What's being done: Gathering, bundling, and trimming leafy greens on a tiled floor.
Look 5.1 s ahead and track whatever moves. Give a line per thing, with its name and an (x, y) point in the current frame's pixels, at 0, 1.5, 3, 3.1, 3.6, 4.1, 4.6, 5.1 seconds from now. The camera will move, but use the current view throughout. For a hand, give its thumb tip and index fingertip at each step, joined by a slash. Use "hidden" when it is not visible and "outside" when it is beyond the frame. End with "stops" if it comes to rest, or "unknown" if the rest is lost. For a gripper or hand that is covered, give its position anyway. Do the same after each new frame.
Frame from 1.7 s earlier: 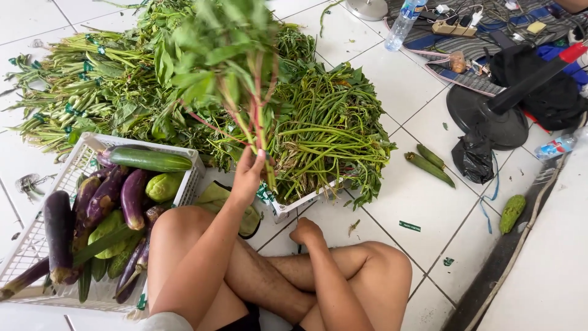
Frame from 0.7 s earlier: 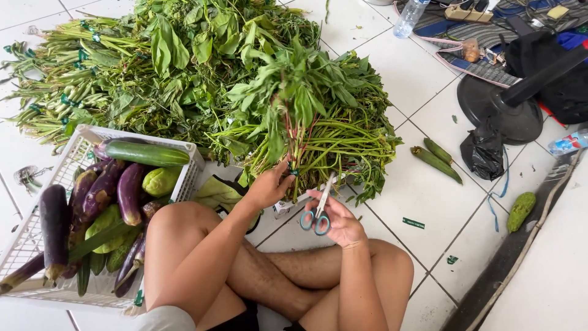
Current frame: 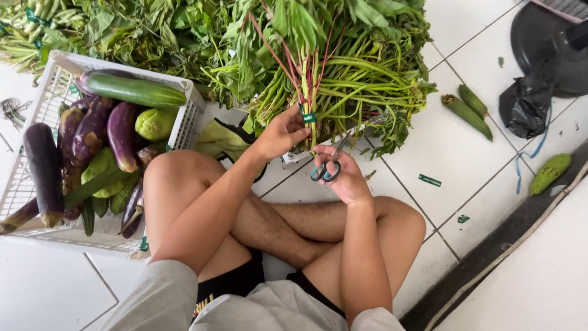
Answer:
bunch of red-stemmed cassava leaves: (301, 41) (302, 51) (302, 57) (302, 54) (301, 57) (295, 57) (296, 66) (300, 68)
scissors with blue and black handles: (331, 162) (323, 165) (322, 178) (323, 177) (318, 174) (323, 173) stops
left hand: (307, 133)/(299, 105) (301, 134)/(293, 110) (299, 133)/(286, 116) (299, 133)/(286, 116) (297, 123)/(288, 115) (295, 124)/(300, 131) (297, 127)/(299, 129) (299, 130)/(300, 137)
right hand: (326, 164)/(317, 148) (328, 164)/(319, 163) (326, 171)/(314, 177) (327, 171)/(313, 177) (330, 169)/(310, 174) (337, 167)/(315, 171) (333, 171)/(314, 174) (334, 174)/(317, 173)

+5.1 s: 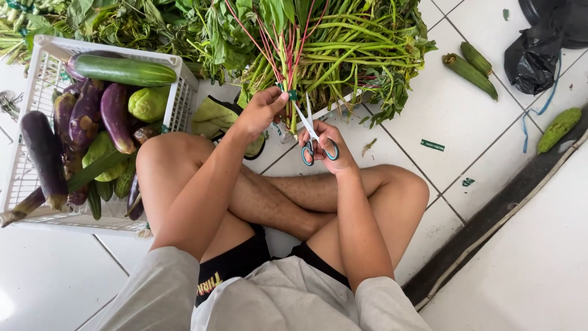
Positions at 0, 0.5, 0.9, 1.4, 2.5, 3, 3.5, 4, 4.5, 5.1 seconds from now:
bunch of red-stemmed cassava leaves: (283, 26) (292, 25) (294, 24) (289, 24) (312, 24) (313, 26) (313, 34) (325, 32) (318, 28) (313, 26)
left hand: (287, 95)/(289, 102) (293, 98)/(287, 101) (291, 97)/(284, 97) (292, 97)/(289, 97) (306, 111)/(303, 96) (309, 115)/(299, 99) (310, 116)/(297, 102) (313, 115)/(316, 111) stops
right hand: (322, 135)/(307, 138) (304, 153)/(307, 141) (299, 154)/(303, 137) (309, 146)/(305, 138) (327, 148)/(318, 146) (322, 134)/(308, 145) (315, 129)/(304, 140) (314, 135)/(307, 143) (311, 138)/(311, 144) (313, 136)/(315, 146)

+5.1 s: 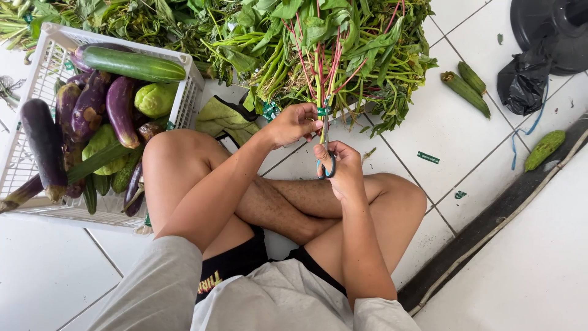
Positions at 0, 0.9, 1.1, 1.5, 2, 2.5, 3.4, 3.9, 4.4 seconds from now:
bunch of red-stemmed cassava leaves: (323, 39) (328, 30) (328, 33) (331, 37) (327, 38) (331, 32) (327, 26) (317, 19) (317, 19)
scissors with blue and black handles: (326, 149) (325, 151) (330, 154) (336, 155) (326, 151) (332, 153) (330, 147) (331, 144) (371, 168)
left hand: (322, 124)/(320, 121) (321, 115)/(319, 114) (321, 114)/(317, 114) (323, 121)/(318, 115) (325, 126)/(317, 121) (321, 118)/(313, 116) (321, 117)/(312, 116) (317, 120)/(311, 119) (312, 112)/(310, 99)
right hand: (320, 143)/(320, 153) (322, 142)/(318, 155) (331, 143)/(324, 156) (340, 144)/(330, 157) (316, 150)/(322, 154) (326, 146)/(327, 154) (327, 139)/(325, 151) (332, 131)/(327, 147) (351, 172)/(370, 171)

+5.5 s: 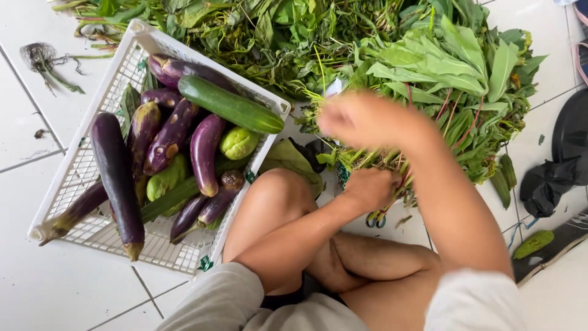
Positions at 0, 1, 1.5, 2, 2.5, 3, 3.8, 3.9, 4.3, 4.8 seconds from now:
bunch of red-stemmed cassava leaves: (436, 97) (438, 107) (412, 122) (397, 118) (385, 128) (424, 120) (395, 126) (400, 129) (409, 139) (409, 139)
long ridged green gourd: hidden (277, 69) outside outside (473, 100) (257, 76) (264, 78) stops
bunch of broad green leaves: hidden hidden hidden hidden hidden hidden outside outside outside (304, 67)
left hand: (392, 186)/(392, 184) (386, 195)/(389, 196) (376, 187)/(386, 191) (365, 184)/(374, 185) (376, 198)/(379, 196) (371, 180)/(370, 176) (387, 211)/(393, 210) (385, 210)/(390, 212) (374, 110)/(343, 85) (340, 120)/(329, 100)
right hand: (322, 128)/(323, 127) (309, 86)/(298, 49) outside outside (411, 106)/(407, 117) (257, 60)/(264, 49) outside outside outside (356, 169)/(380, 109)

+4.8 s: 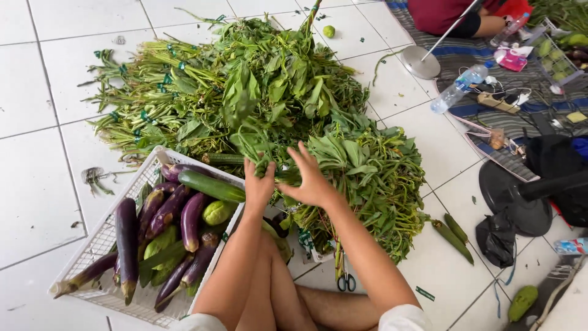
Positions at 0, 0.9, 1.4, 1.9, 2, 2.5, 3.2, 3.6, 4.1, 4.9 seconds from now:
bunch of red-stemmed cassava leaves: (349, 175) (349, 175) (329, 166) (326, 177) (328, 178) (328, 178) (328, 178) (325, 178) (375, 157) (368, 165)
bunch of broad green leaves: (254, 140) (240, 150) stops
left hand: (274, 161)/(268, 153) (337, 228)/(333, 228) (330, 227)/(321, 233) (316, 239)/(297, 243) (307, 230)/(288, 231) (305, 220)/(297, 219) (305, 223)/(308, 221) (302, 207)/(300, 210) (297, 184)/(298, 191) (357, 213)/(352, 210)
right hand: (277, 179)/(291, 147) outside unknown

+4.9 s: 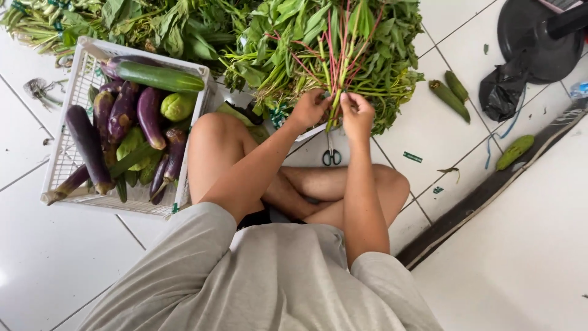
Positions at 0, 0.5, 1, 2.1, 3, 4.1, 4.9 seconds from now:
bunch of red-stemmed cassava leaves: (340, 32) (334, 47) (316, 19) (338, 30) (443, 1) (361, 99) (360, 76)
left hand: (328, 96)/(325, 95) (319, 119)/(323, 115) (278, 110)/(281, 102) (283, 133)/(285, 133) (266, 133)/(267, 137) (315, 142)/(305, 144) (297, 125)/(293, 109)
right hand: (343, 95)/(346, 95) (322, 123)/(331, 125) (389, 106)/(374, 92) (344, 145)/(351, 141) (312, 77)/(311, 88) (356, 135)/(345, 137) (342, 142)/(340, 139)

